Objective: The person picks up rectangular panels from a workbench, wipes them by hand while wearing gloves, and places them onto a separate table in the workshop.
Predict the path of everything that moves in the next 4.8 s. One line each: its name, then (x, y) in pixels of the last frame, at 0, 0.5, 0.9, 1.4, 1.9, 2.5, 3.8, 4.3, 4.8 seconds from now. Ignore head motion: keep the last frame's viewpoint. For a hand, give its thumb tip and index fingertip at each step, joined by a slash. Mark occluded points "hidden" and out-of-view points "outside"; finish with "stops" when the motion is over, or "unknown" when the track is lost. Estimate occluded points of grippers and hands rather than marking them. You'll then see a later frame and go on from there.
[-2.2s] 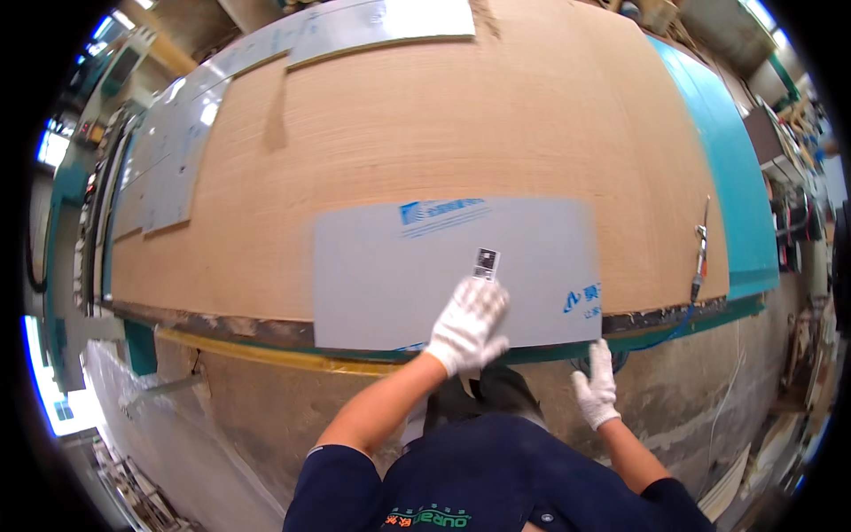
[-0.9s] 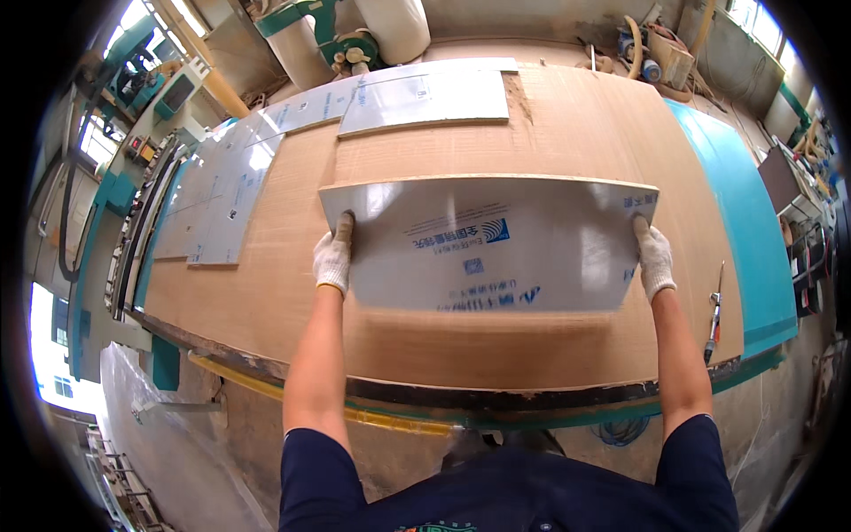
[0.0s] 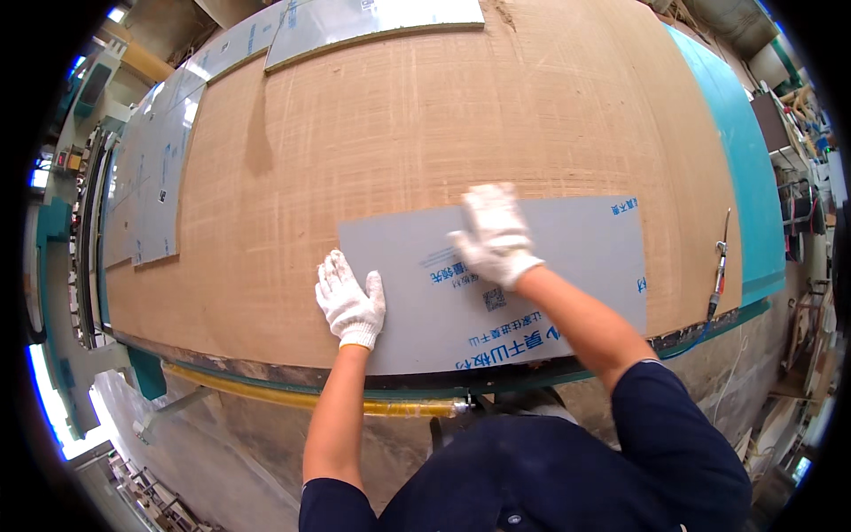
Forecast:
grey rectangular panel with blue print: (495, 282) (495, 286) (489, 288) (501, 281) (481, 286) (480, 284) (460, 287) stops
left hand: (372, 276)/(333, 254) (369, 275)/(333, 253) (361, 281)/(326, 259) (381, 270)/(342, 248) (388, 274)/(347, 251) (395, 272)/(353, 248) (406, 238)/(366, 177) (384, 142)/(352, 112) (357, 227)/(342, 192)
right hand: (455, 233)/(468, 194) (498, 225)/(512, 187) (468, 243)/(484, 204) (362, 248)/(375, 198) (372, 248)/(378, 201) (350, 254)/(359, 202) (420, 240)/(422, 196) (417, 244)/(418, 200) (426, 234)/(426, 196)

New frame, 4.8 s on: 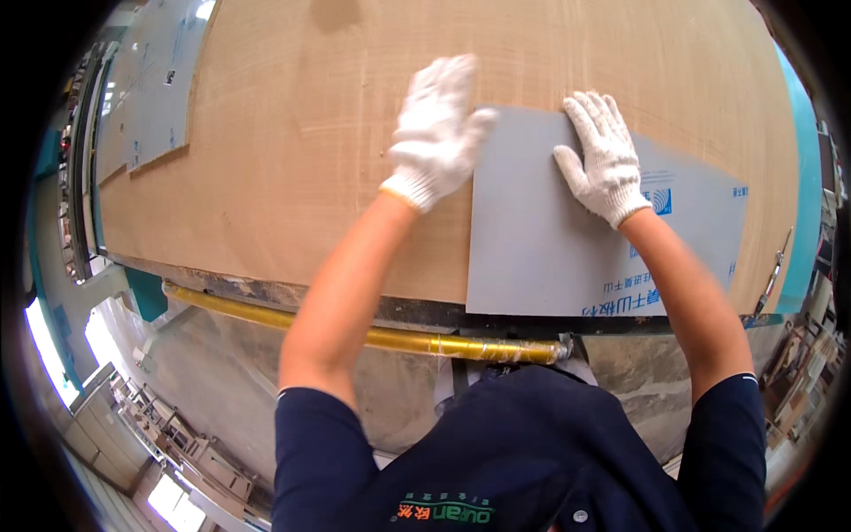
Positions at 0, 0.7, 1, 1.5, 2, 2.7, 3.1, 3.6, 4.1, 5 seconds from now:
grey rectangular panel with blue print: (612, 223) (612, 229) (623, 224) (625, 227) (623, 228) (618, 231) (605, 224) (627, 231) (648, 219) (670, 223)
left hand: (496, 115)/(472, 64) (612, 284)/(598, 224) (518, 255)/(476, 205) (542, 265)/(518, 217) (558, 279)/(540, 227) (489, 221)/(473, 164) (484, 205)/(482, 158) (485, 211)/(490, 162) (588, 174)/(579, 120) (687, 199)/(691, 151)
right hand: (564, 145)/(573, 101) (573, 178)/(588, 138) (677, 243)/(693, 218) (678, 242)/(696, 220) (685, 245)/(700, 225) (664, 248)/(681, 233) (613, 251)/(645, 233) (653, 263)/(687, 240) (692, 280)/(722, 248) (711, 133)/(720, 98)

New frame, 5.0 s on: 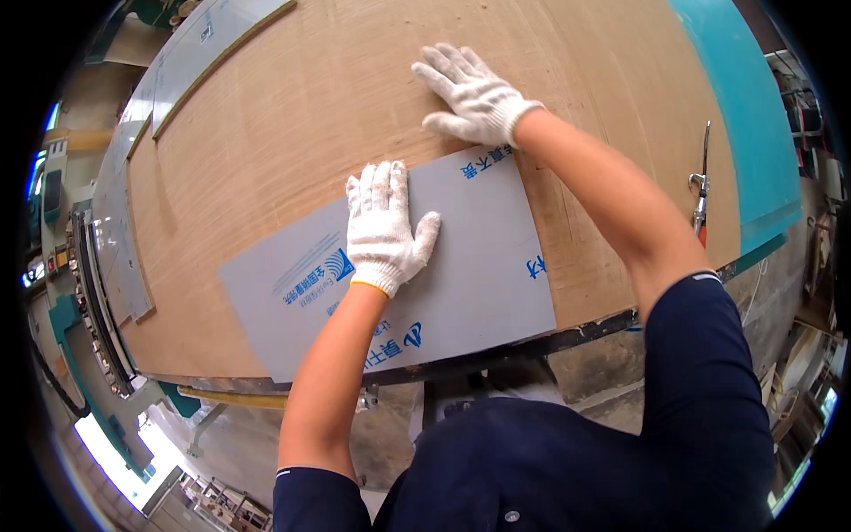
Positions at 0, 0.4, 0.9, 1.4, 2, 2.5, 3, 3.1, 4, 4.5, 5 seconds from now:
grey rectangular panel with blue print: (396, 266) (394, 276) (345, 311) (336, 307) (342, 459) outside outside outside outside outside outside
left hand: (429, 217)/(396, 166) (409, 210)/(373, 173) (368, 213)/(326, 181) (304, 318)/(269, 310) (283, 465)/(288, 443) outside outside outside outside outside (403, 528)/(394, 521)
right hand: (429, 114)/(420, 62) (421, 213)/(422, 160) (500, 233)/(503, 181) (543, 227)/(576, 197) (575, 246)/(542, 234) (379, 450)/(379, 443) outside outside outside outside (394, 482)/(394, 484)

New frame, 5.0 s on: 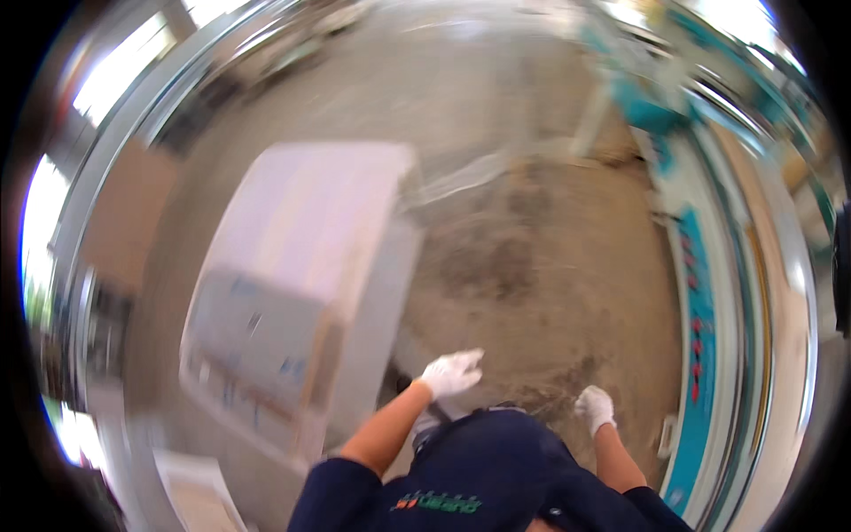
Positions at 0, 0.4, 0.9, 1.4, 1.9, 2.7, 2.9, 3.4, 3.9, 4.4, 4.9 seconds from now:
grey rectangular panel with blue print: (815, 367) (815, 367) (815, 367) (815, 367) (815, 367) (823, 366) (822, 364) (823, 363) (785, 408) (789, 434) (769, 436)
left hand: (478, 375)/(477, 352) (541, 336)/(536, 325) (718, 336)/(719, 332) (765, 362)/(767, 358) (789, 356)/(796, 344) (795, 331)/(800, 317) (797, 333)/(802, 319) (797, 326)/(799, 317) (772, 355)/(770, 355) (760, 388)/(770, 371) (763, 386)/(772, 369)
right hand: (581, 394)/(583, 395) (611, 429)/(606, 429) (669, 461)/(664, 465) (752, 438)/(755, 440) (776, 429)/(781, 435) (788, 431)/(790, 434) (789, 426)/(792, 431) (785, 432)/(788, 432) (743, 489)/(742, 492) (754, 478)/(757, 483) (776, 380)/(778, 378)

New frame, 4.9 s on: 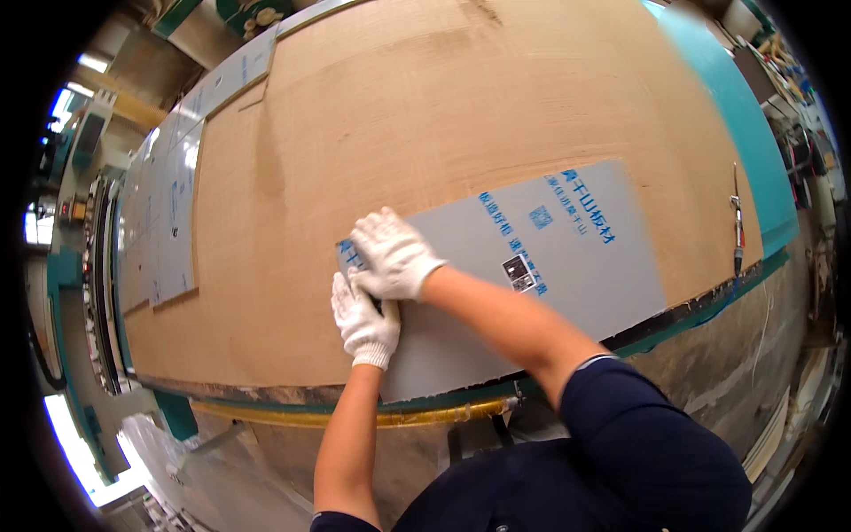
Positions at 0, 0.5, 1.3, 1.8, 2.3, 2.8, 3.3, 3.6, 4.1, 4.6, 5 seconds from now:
grey rectangular panel with blue print: (512, 277) (484, 288) (426, 283) (438, 294) (483, 306) (470, 309) (454, 324) (473, 314) (526, 290) (609, 266) (592, 234)
left hand: (387, 295)/(348, 270) (416, 291)/(380, 261) (417, 277)/(370, 226) (401, 245)/(355, 195) (405, 343)/(388, 306) (411, 272)/(402, 233) (414, 265)/(407, 229) (411, 263)/(408, 228) (397, 271)/(398, 233) (556, 218)/(534, 173) (555, 230)/(533, 183)
right hand: (365, 265)/(364, 227) (317, 285)/(323, 245) unknown

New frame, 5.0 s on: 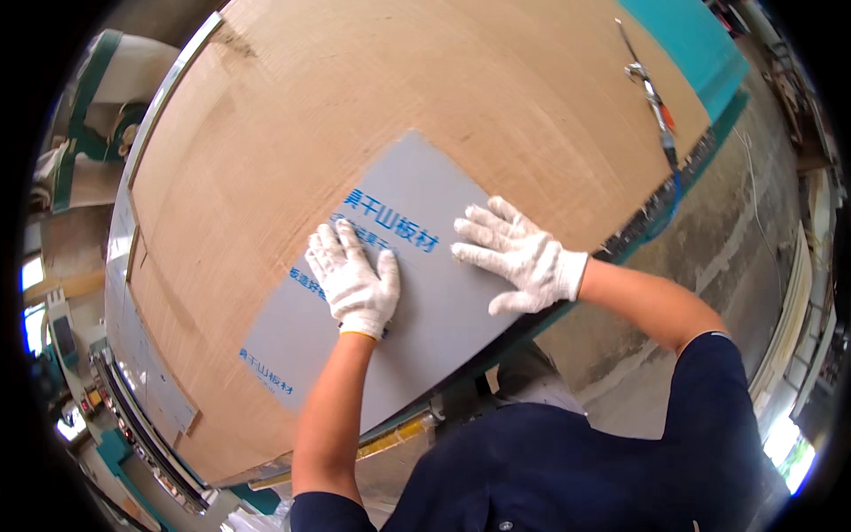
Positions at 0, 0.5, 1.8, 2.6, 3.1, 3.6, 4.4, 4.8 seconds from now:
grey rectangular panel with blue print: (376, 286) (376, 291) (394, 292) (370, 307) (294, 386) (329, 303) (381, 317) (361, 327)
left hand: (386, 254)/(338, 225) (389, 263)/(344, 231) (383, 244)/(344, 216) (352, 411)/(319, 404) (223, 448)/(215, 414) (211, 346)/(234, 355) (306, 355)/(268, 353) (320, 370)/(283, 356)
right hand: (494, 303)/(460, 246) (507, 304)/(456, 247) (462, 217)/(447, 162) (531, 240)/(550, 195) (632, 240)/(579, 193) (430, 100)/(452, 105) (345, 257)/(334, 217) (284, 342)/(261, 310)

